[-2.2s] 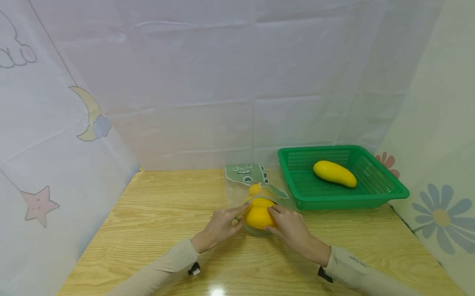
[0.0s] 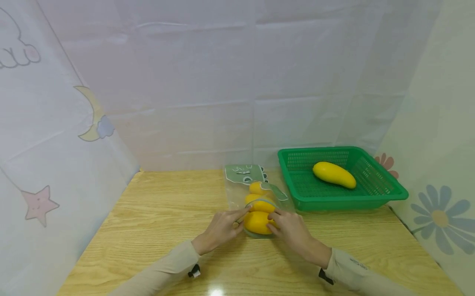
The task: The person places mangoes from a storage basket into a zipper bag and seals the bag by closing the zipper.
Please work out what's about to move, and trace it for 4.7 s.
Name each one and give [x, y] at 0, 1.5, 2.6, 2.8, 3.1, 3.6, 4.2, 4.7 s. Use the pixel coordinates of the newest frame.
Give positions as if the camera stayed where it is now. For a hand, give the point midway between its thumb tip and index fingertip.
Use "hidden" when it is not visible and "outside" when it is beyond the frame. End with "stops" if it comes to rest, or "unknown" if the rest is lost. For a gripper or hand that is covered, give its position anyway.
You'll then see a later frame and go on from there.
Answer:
right hand: [274, 225] [287, 210] [307, 188] [310, 185] [314, 182] [321, 179] [330, 176] [337, 175]

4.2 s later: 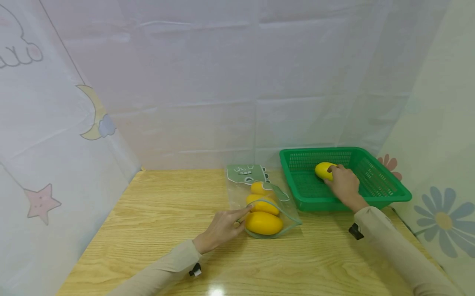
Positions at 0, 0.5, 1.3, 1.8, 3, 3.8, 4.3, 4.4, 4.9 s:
right hand: [332, 176] [339, 176] [348, 176] [350, 175] [349, 178] stops

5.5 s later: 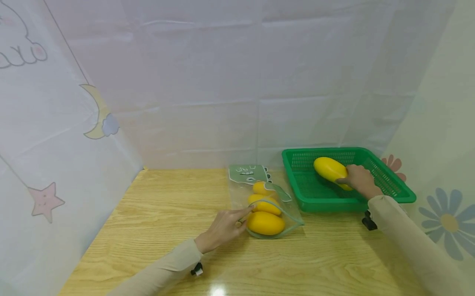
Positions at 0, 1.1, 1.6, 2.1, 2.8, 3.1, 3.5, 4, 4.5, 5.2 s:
long yellow mango: [333, 172] [328, 171] [326, 170] [326, 170] [322, 170] [319, 170] [315, 172] [309, 176] [305, 180] [297, 189]
right hand: [347, 179] [343, 178] [341, 176] [340, 175] [336, 174] [334, 174] [331, 176] [326, 180] [322, 184] [314, 192]

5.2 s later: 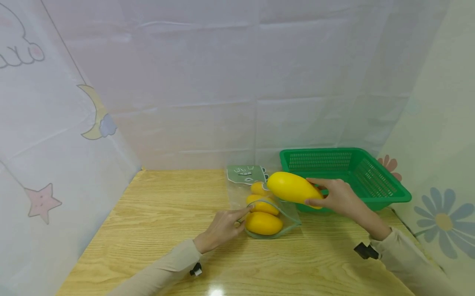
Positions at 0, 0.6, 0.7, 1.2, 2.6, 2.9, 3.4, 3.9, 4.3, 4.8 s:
yellow oval mango: [263, 223] [263, 223] [263, 223] [263, 223] [263, 223] [263, 223] [263, 223] [263, 223] [264, 214] [264, 211]
long yellow mango: [295, 189] [288, 198] [286, 200] [283, 209] [277, 232] [276, 236] [276, 240] [275, 242] [274, 236] [272, 231]
right hand: [312, 191] [304, 200] [303, 202] [300, 211] [290, 232] [290, 235] [290, 239] [289, 242] [289, 237] [287, 234]

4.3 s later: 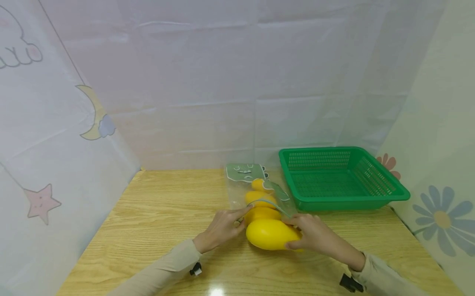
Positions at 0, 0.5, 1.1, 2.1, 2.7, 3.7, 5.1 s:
yellow oval mango: [263, 214] [263, 210] [262, 204] [259, 197] stops
long yellow mango: [274, 235] [271, 231] [268, 223] [266, 215] [266, 214] [266, 217] [269, 208]
yellow oval mango: [261, 200] [261, 196] [260, 191] [258, 185] stops
yellow oval mango: [261, 185] [264, 182] [268, 179] [271, 176] stops
left hand: [254, 215] [254, 215] [254, 215] [254, 215] [254, 215] [253, 216] [245, 205]
right hand: [288, 236] [286, 233] [282, 229] [280, 223] [280, 222] [289, 228] [310, 213]

